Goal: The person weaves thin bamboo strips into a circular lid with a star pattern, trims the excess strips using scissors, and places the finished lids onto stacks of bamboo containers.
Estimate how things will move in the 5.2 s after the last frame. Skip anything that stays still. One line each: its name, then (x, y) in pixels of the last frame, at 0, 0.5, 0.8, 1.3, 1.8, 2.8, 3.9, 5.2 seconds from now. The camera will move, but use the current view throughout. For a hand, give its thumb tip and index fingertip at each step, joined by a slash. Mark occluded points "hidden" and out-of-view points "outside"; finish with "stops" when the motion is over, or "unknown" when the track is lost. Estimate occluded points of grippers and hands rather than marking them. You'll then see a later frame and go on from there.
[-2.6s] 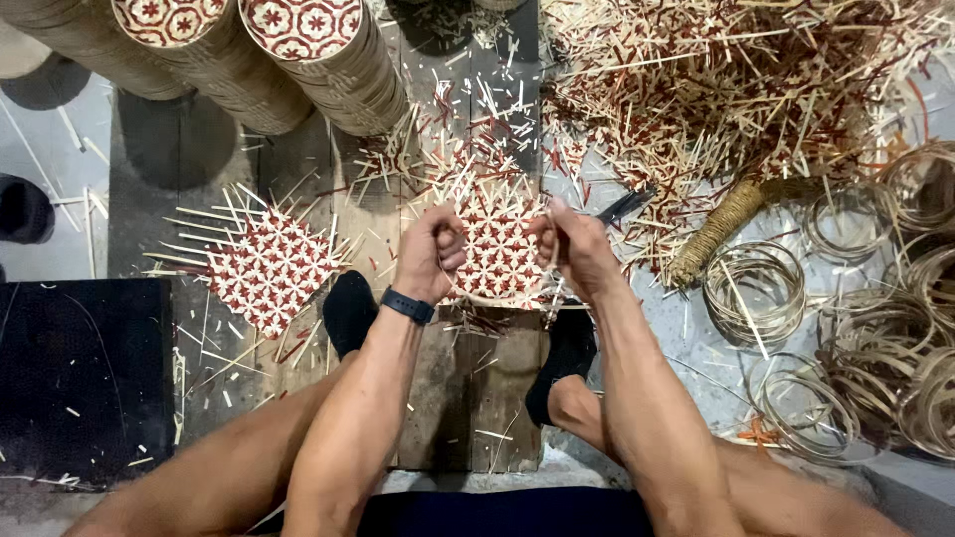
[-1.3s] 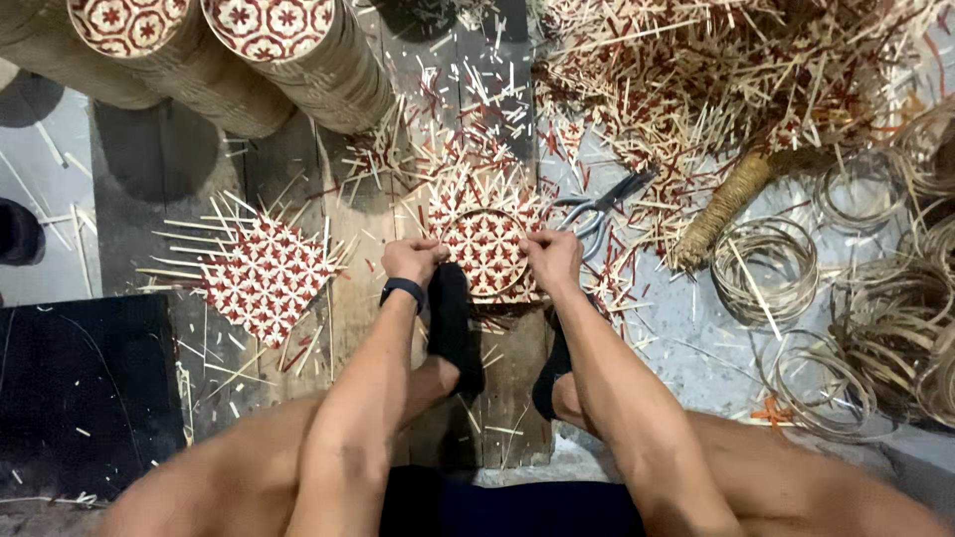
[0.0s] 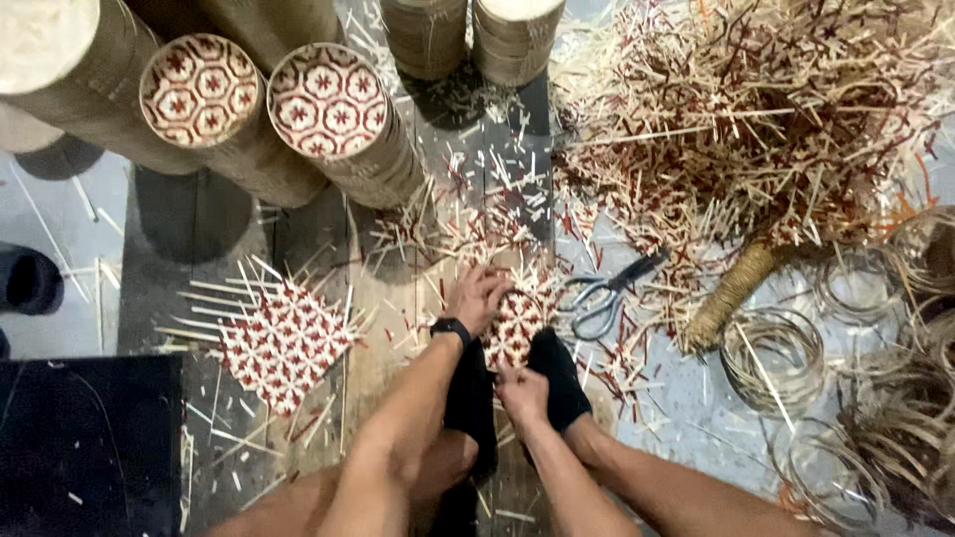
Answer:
red and cream woven bamboo mat (lid panel): (513, 324) (506, 325) (499, 325) (486, 330) (492, 338) (512, 338) (521, 298) (524, 299)
large scissors with blue-grey handles: (612, 288) (612, 288) (612, 288) (612, 288) (612, 288) (612, 288) (613, 324) (560, 330)
thin bamboo rim ring: (512, 328) (504, 332) (498, 332) (491, 338) (491, 331) (504, 323) hidden hidden
left hand: (506, 285)/(507, 280) (503, 283)/(493, 291) (497, 283)/(488, 288) (463, 307)/(457, 322) (466, 304)/(463, 306) (497, 309)/(489, 286) (518, 340)/(512, 293) (518, 340)/(490, 305)
right hand: (500, 363)/(499, 385) (530, 301)/(535, 311) (523, 295)/(534, 298) (475, 292)/(496, 296) (490, 279)/(496, 284) (651, 294)/(663, 290) (602, 334)/(602, 341) (582, 348)/(592, 340)

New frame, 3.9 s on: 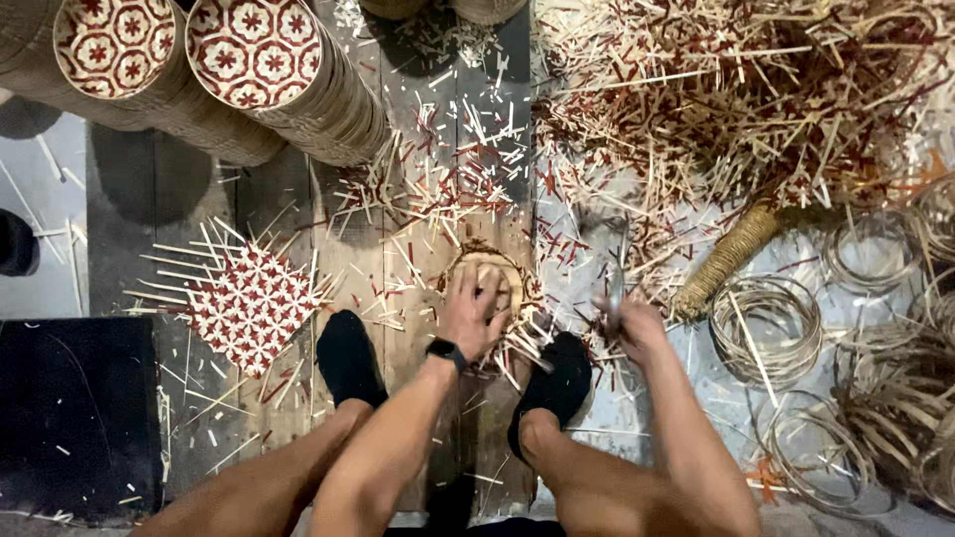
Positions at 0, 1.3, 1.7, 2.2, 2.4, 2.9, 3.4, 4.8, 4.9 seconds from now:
large scissors with blue-grey handles: (616, 291) (557, 296) (556, 286) (565, 289) (553, 285) (547, 280) (563, 293) (572, 282) (569, 283)
left hand: (507, 310)/(499, 263) (506, 311)/(476, 275) (509, 314)/(490, 277) (504, 320)/(500, 283) (509, 313)/(498, 286) (510, 314)/(489, 273) (506, 317)/(499, 283) (515, 327)/(497, 298) (515, 323)/(494, 292)
right hand: (604, 300)/(605, 306) (580, 316)/(592, 306) (578, 302)/(597, 295) (584, 300)/(605, 293) (571, 301)/(597, 282) (570, 302)/(594, 288) (582, 298)/(600, 285) (586, 306)/(608, 288) (587, 303)/(611, 284)

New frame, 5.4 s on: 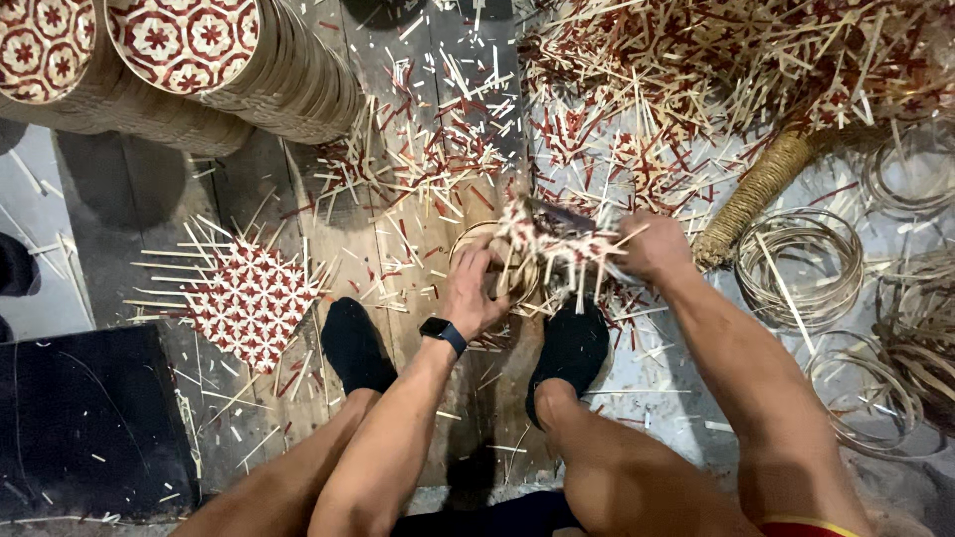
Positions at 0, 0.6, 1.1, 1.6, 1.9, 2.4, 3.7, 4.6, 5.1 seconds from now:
red and cream woven bamboo mat (lid panel): (494, 265) (493, 261) (498, 258) (517, 267) (508, 266) (502, 265) (454, 266) outside outside
large scissors with blue-grey handles: (579, 227) (703, 348) (720, 167) (665, 194) stops
round wooden mold with handle block: (494, 265) (492, 261) (496, 258) (512, 269) (506, 265) (501, 261) (576, 250) (567, 273) (576, 276)
thin bamboo rim ring: (489, 264) (490, 261) (495, 258) (514, 268) (506, 266) (501, 264) (456, 265) outside outside
bunch of woven bamboo offcuts: (560, 243) (643, 260) hidden hidden hidden hidden hidden hidden hidden
left hand: (503, 292)/(495, 261) (520, 276)/(471, 240) (479, 223)/(459, 215) (512, 224)/(497, 220) (462, 227)/(454, 225) (463, 259)/(459, 258) (415, 243)/(406, 227) (48, 85)/(22, 22) (72, 96)/(62, 56)
right hand: (601, 252)/(629, 247) (718, 357)/(727, 353) (701, 198)/(741, 204) (541, 253)/(543, 256) (545, 270)/(547, 271) (544, 269)/(544, 275) (578, 263)/(594, 237) (581, 282)/(585, 259) (590, 286)/(593, 264)

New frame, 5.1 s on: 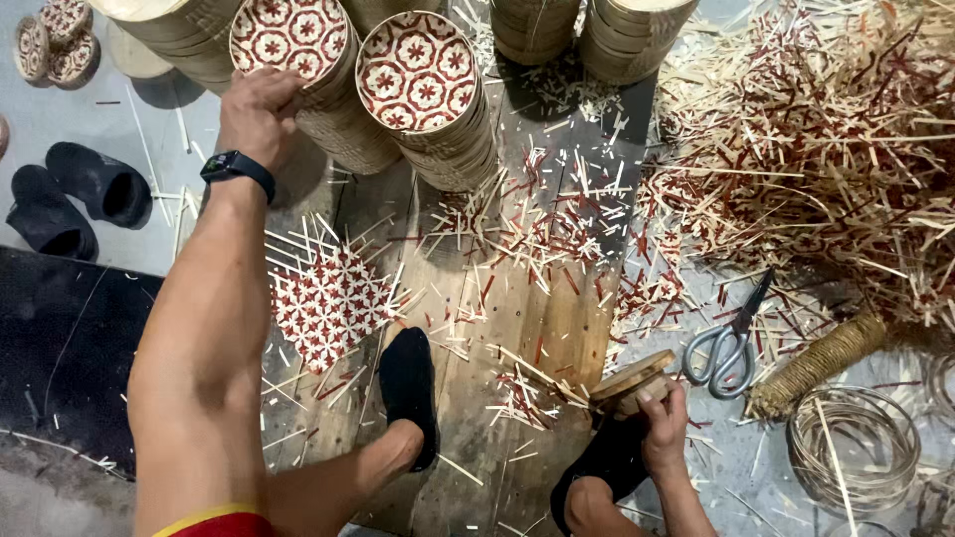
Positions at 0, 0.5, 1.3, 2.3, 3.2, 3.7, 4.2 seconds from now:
red and cream woven bamboo mat (lid panel): (289, 36) (295, 86) stops
red and cream woven bamboo mat (lid panel): (328, 306) (328, 306) (323, 288) (557, 327) (560, 330) (579, 330) (576, 328)
round wooden mold with handle block: (634, 382) (584, 347) (559, 322) hidden hidden hidden hidden
left hand: (292, 110)/(301, 82) (485, 278)/(484, 262) (353, 311)/(350, 302) (511, 321)/(500, 315) (539, 369)/(531, 370) (548, 367)/(547, 365) (571, 377)/(571, 387)
right hand: (648, 395)/(652, 375) (619, 363)/(598, 328) (588, 351)/(579, 361) (602, 335)/(606, 324) (604, 332)/(611, 320) (819, 431)/(837, 432) (850, 440)/(854, 434)

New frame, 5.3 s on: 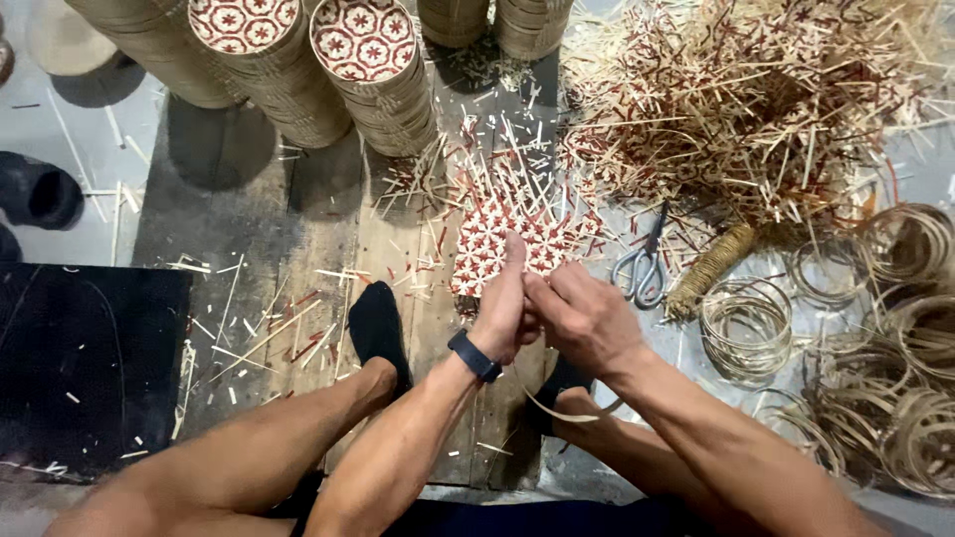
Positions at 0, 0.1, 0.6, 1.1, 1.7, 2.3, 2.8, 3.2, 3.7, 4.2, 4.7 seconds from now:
red and cream woven bamboo mat (lid panel): (504, 249) (504, 249) (504, 249) (504, 249) (504, 249) (504, 249) (504, 249) (504, 249) (514, 266) (515, 267) (508, 271)
thin bamboo rim ring: (571, 373) (566, 368) (532, 290) (508, 301) (495, 275) (491, 270) (488, 273) (490, 274) (508, 272) (508, 277) (499, 283)
left hand: (508, 236)/(524, 295) (511, 236)/(525, 291) (493, 228)/(495, 239) (476, 220)/(467, 238) (458, 258)/(452, 251) (453, 266)/(446, 259) (448, 266)/(443, 260) (452, 263)/(446, 263) (497, 242)/(495, 232) (510, 233)/(504, 235) (502, 241)/(496, 245)
right hand: (540, 306)/(530, 279) (537, 302)/(532, 277) (585, 237)/(558, 257) (556, 245)/(551, 277) (534, 267)/(536, 258) (529, 273)/(533, 266) (525, 271)/(530, 266) (525, 276)/(530, 270) (497, 315)/(495, 318) (497, 307)/(493, 324) (532, 262)/(537, 281)

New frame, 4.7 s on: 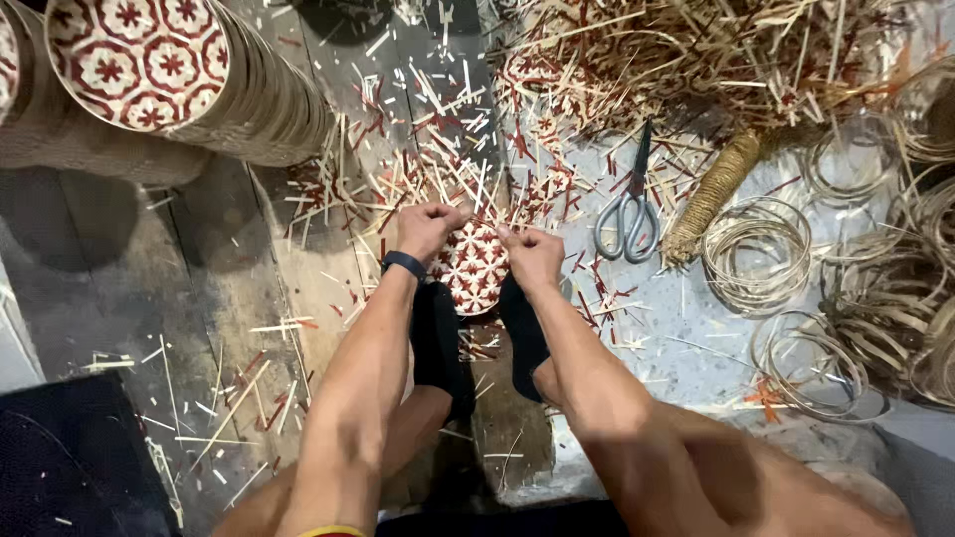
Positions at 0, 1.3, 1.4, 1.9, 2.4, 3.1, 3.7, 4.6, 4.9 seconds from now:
red and cream woven bamboo mat (lid panel): (472, 265) (455, 274) (463, 269) (493, 305) (494, 280) (480, 275) (484, 278) (495, 285) (492, 278)
large scissors with blue-grey handles: (631, 200) (631, 200) (631, 200) (631, 200) (624, 207) (593, 271) (546, 254) (551, 256) (561, 252)
left hand: (462, 216)/(457, 220) (423, 242)/(419, 249) (433, 244)/(423, 243) (474, 304)/(486, 291) (504, 292)/(478, 250) (492, 290)/(462, 250) (499, 295)/(488, 253) (493, 308)/(497, 264) (512, 298)/(469, 266)
right hand: (503, 233)/(514, 252) (439, 208)/(453, 220) (485, 186)/(497, 183) (622, 253)/(634, 250) (611, 245)/(640, 232) (573, 310)/(585, 315) (573, 266)/(586, 246) (570, 273)/(591, 247) (586, 266)/(596, 250)

